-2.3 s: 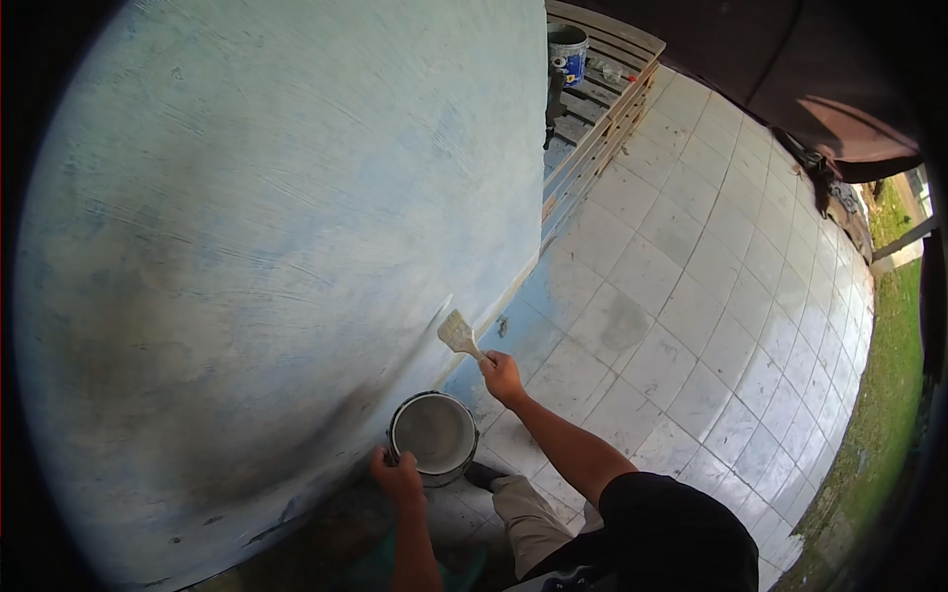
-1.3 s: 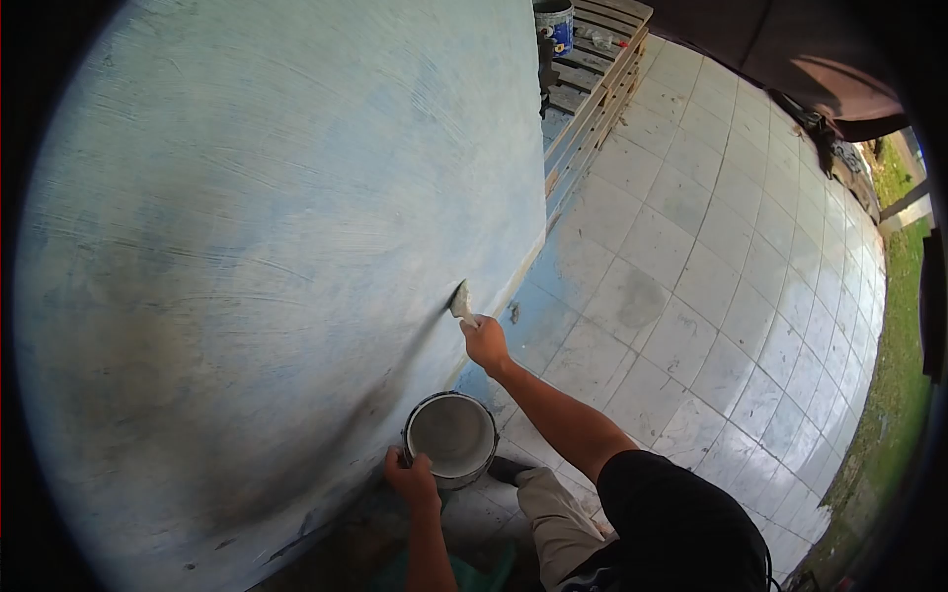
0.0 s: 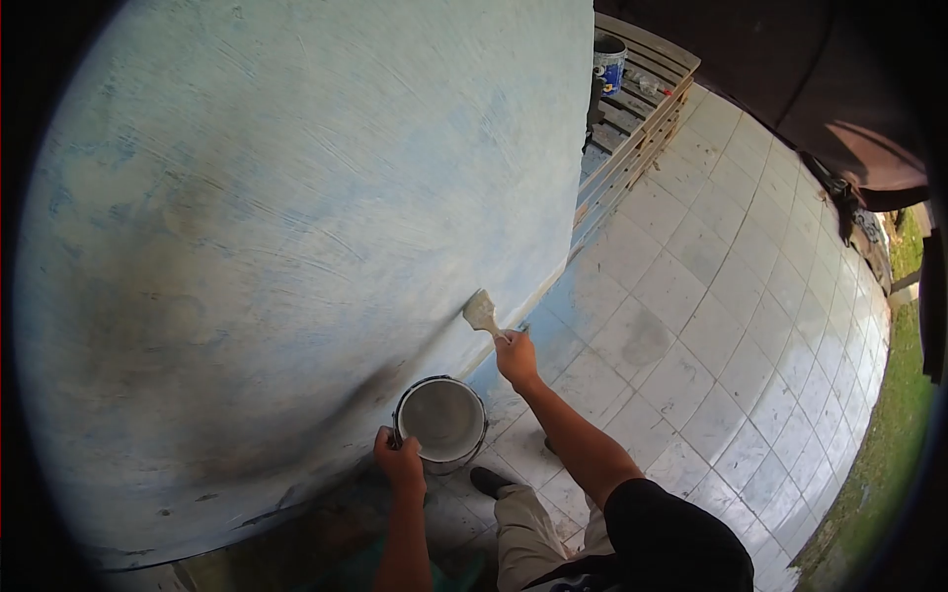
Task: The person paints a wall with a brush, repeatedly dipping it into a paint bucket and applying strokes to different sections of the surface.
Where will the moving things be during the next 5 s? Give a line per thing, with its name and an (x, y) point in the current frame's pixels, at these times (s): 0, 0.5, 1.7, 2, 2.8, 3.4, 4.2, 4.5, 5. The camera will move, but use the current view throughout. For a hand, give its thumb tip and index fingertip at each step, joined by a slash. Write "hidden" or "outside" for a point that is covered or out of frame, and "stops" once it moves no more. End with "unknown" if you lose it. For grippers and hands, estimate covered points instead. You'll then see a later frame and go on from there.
wide paintbrush: (484, 317) (478, 322) (506, 317) (474, 304) (467, 302) (489, 309) (494, 337) (459, 411) outside
paint-stained bucket with handle: (441, 423) (442, 428) (449, 422) (453, 430) (454, 415) (446, 417) (421, 440) (372, 477) (270, 588)
left hand: (413, 441)/(399, 445) (413, 446)/(399, 452) (422, 444)/(410, 448) (423, 450)/(410, 454) (426, 436)/(414, 441) (418, 438)/(403, 445) (386, 463)/(367, 474) (338, 506)/(322, 522) outside
right hand: (498, 336)/(498, 345) (488, 341)/(490, 349) (511, 328)/(515, 339) (488, 325)/(493, 340) (483, 320)/(491, 338) (507, 336)/(510, 348) (546, 374)/(543, 381) (557, 442)/(533, 412) outside

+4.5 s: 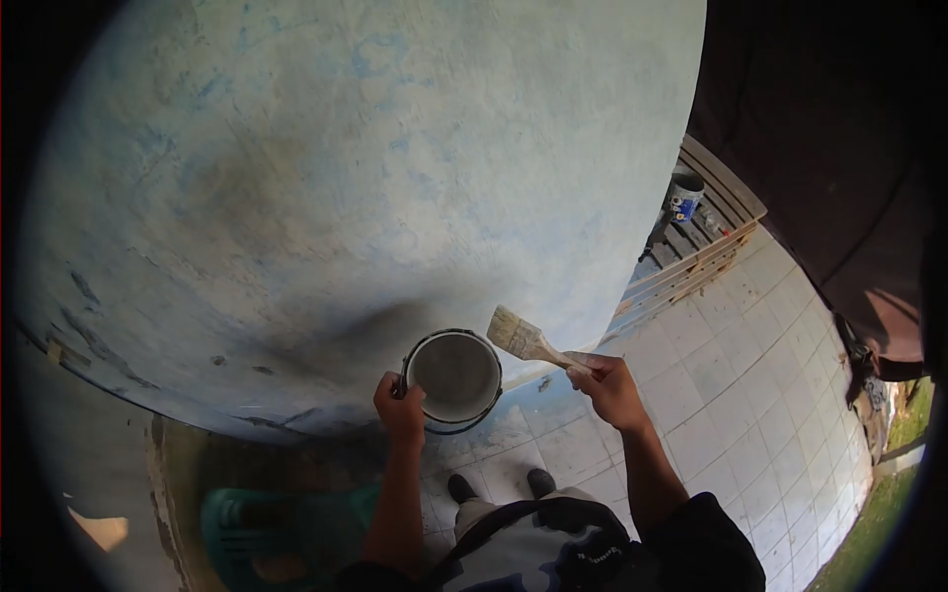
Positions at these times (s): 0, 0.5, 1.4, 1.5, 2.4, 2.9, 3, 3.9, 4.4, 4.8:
wide paintbrush: (532, 343) (356, 421) (253, 482) (250, 488) (251, 486) (238, 392) (236, 373) (281, 388) (298, 386) (325, 389)
paint-stained bucket with handle: (452, 379) (335, 423) (226, 480) (225, 479) (239, 481) (236, 475) (232, 478) (234, 487) (240, 478) (248, 472)
left hand: (418, 390)/(402, 396) (307, 447)/(300, 458) (222, 499)/(218, 505) (221, 498)/(218, 504) (230, 488)/(222, 496) (230, 490)/(224, 497) (227, 493)/(222, 500) (230, 503)/(225, 511) (234, 493)/(228, 500) (239, 487)/(233, 494)
right hand: (568, 371)/(561, 358) (401, 424)/(392, 408) (271, 496)/(271, 486) (264, 501)/(264, 490) (270, 508)/(272, 506) (257, 418)/(260, 410) (257, 404)/(257, 394) (293, 413)/(295, 402) (309, 411)/(312, 403) (330, 411)/(333, 401)

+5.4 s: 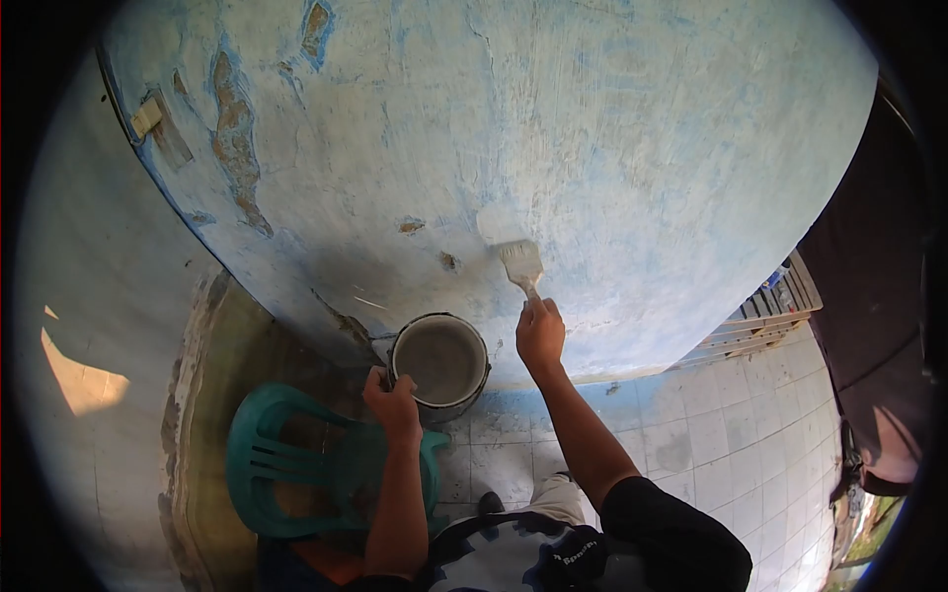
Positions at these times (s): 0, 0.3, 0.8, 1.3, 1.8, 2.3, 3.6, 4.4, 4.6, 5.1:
wide paintbrush: (524, 271) (526, 304) (486, 309) (417, 384) (424, 413) (509, 365) (521, 191) (512, 193) (510, 220) (505, 209)
paint-stained bucket with handle: (438, 363) (446, 364) (421, 362) (400, 364) (383, 388) (439, 364) (435, 292) (429, 301) stops
left hand: (408, 381)/(395, 387) (413, 381)/(399, 388) (384, 384)/(370, 398) (369, 404)/(357, 414) (353, 419)/(341, 431) (401, 377)/(381, 390) (401, 308)/(382, 319) (398, 316)/(380, 325) (399, 317)/(381, 325) (392, 322)/(375, 329)
right hand: (528, 306)/(528, 303) (528, 329)/(528, 321) (523, 338)/(519, 306) (458, 405)/(456, 398) (441, 422)/(438, 408) (549, 390)/(531, 383) (528, 235)/(530, 228) (521, 239)/(523, 234) (518, 257)/(521, 252) (512, 246)/(516, 234)

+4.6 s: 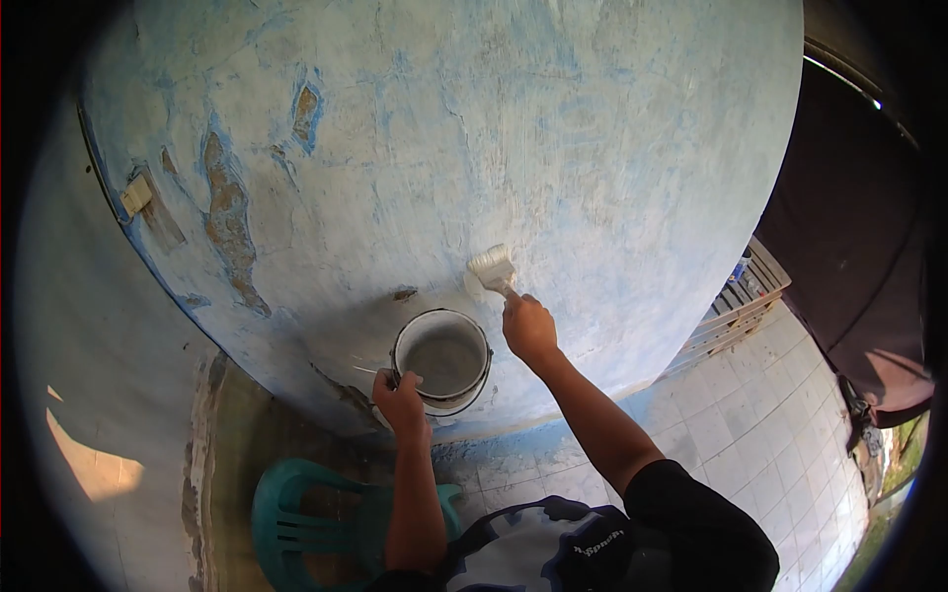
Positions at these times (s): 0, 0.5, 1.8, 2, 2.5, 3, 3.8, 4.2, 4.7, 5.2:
wide paintbrush: (496, 275) (491, 266) (491, 329) (479, 274) (510, 340) (517, 270) (459, 343) (474, 358) (485, 369) (519, 357)
paint-stained bucket with handle: (441, 360) (437, 364) (412, 374) (416, 375) (428, 377) (449, 369) (444, 359) (468, 351) (481, 355) (473, 364)
left hand: (415, 377)/(400, 387) (409, 382)/(394, 391) (386, 390)/(373, 397) (390, 390)/(376, 396) (402, 389)/(386, 394) (419, 377)/(404, 379) (408, 363)/(389, 369) (433, 364)/(416, 368) (445, 368)/(430, 371) (438, 366)/(420, 373)
right hand: (509, 307)/(510, 302) (503, 299)/(504, 287) (499, 340)/(501, 345) (488, 295)/(490, 291) (517, 348)/(520, 346) (524, 302)/(528, 298) (500, 355)/(497, 336) (500, 378)/(500, 374) (507, 392)/(507, 391) (550, 382)/(549, 375)

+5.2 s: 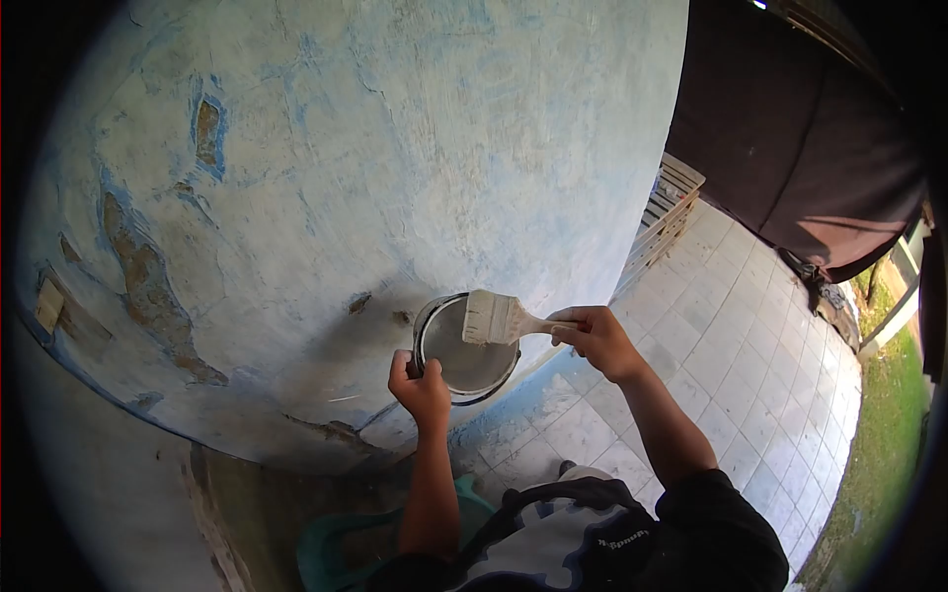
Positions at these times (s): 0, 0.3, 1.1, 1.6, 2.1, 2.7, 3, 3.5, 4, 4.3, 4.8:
wide paintbrush: (512, 321) (524, 314) (489, 280) (481, 252) (477, 223) (471, 210) (493, 282) (496, 292) (504, 272) (500, 263) (509, 289)
paint-stained bucket with handle: (467, 346) (460, 343) (440, 359) (449, 350) (448, 349) (445, 344) (441, 349) (446, 348) (452, 350) (457, 361) (465, 380)
left hand: (431, 363)/(416, 377) (428, 362)/(413, 375) (407, 380)/(392, 392) (417, 372)/(401, 385) (418, 371)/(401, 383) (416, 367)/(400, 378) (411, 374)/(396, 387) (415, 374)/(399, 386) (423, 372)/(406, 384) (431, 388)/(416, 395) (440, 404)/(427, 414)
right hand: (554, 333)/(547, 327) (562, 340)/(545, 336) (504, 293)/(506, 304) (500, 266)/(505, 279) (497, 247)/(494, 260) (492, 231)/(493, 248) (506, 293)/(513, 309) (510, 303)/(514, 315) (519, 285)/(522, 295) (519, 283)/(522, 297) (525, 306)/(527, 319)

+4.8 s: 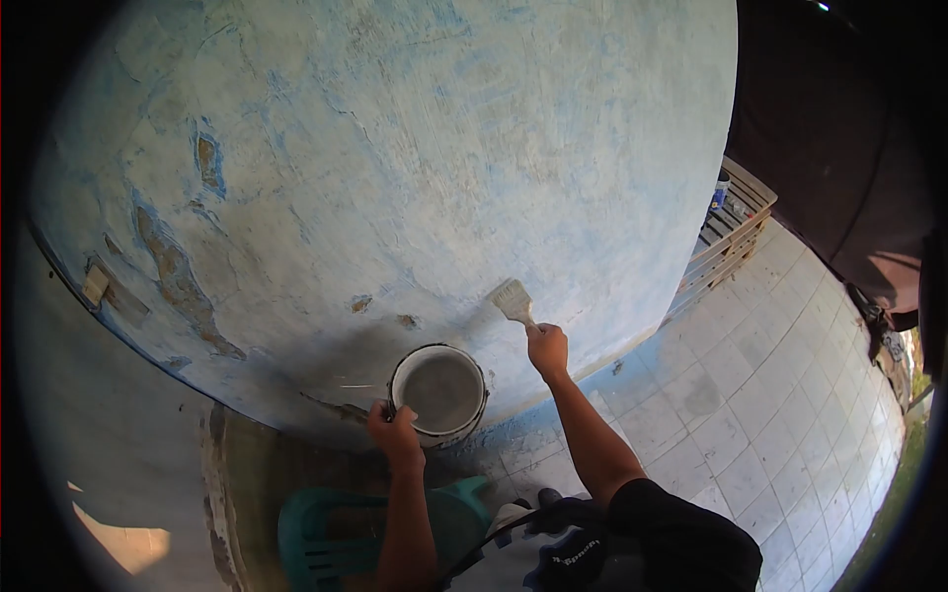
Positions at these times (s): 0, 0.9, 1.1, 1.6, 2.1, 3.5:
wide paintbrush: (515, 305) (577, 303) (589, 339) (594, 328) (604, 321) (579, 313)
paint-stained bucket with handle: (438, 394) (515, 354) (535, 337) (574, 298) (599, 286) (540, 323)
left hand: (408, 412)/(393, 419) (477, 357)/(464, 367) (502, 338)/(489, 349) (534, 320)/(523, 326) (571, 312)/(561, 314) (495, 324)/(482, 333)
right hand: (529, 325)/(532, 338) (612, 327)/(609, 316) (636, 355)/(629, 338) (616, 347)/(612, 337) (622, 341)/(620, 330) (620, 334)/(612, 343)

